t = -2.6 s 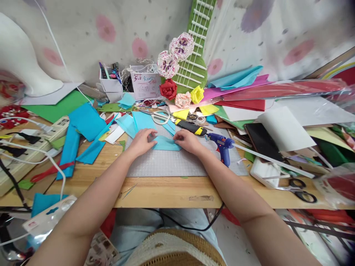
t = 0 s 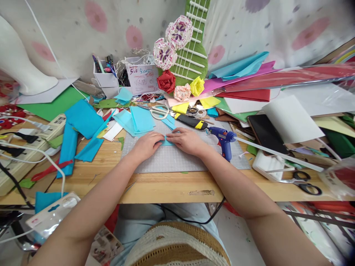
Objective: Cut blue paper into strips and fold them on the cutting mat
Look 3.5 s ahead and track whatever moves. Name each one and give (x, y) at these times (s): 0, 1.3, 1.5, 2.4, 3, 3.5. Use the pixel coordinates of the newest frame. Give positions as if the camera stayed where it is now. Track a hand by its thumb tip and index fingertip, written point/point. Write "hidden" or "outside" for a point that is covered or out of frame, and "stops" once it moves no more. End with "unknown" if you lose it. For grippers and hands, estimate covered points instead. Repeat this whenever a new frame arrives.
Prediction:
left hand: (161, 143)/(166, 141) (156, 146)/(166, 141) (157, 147)/(167, 141) (159, 143)/(163, 141) (159, 134)/(159, 128) (157, 133)/(154, 126)
right hand: (174, 142)/(164, 141) (180, 144)/(171, 139) (175, 150)/(169, 142) (172, 143)/(170, 143) (171, 135)/(168, 133) (170, 135)/(172, 133)

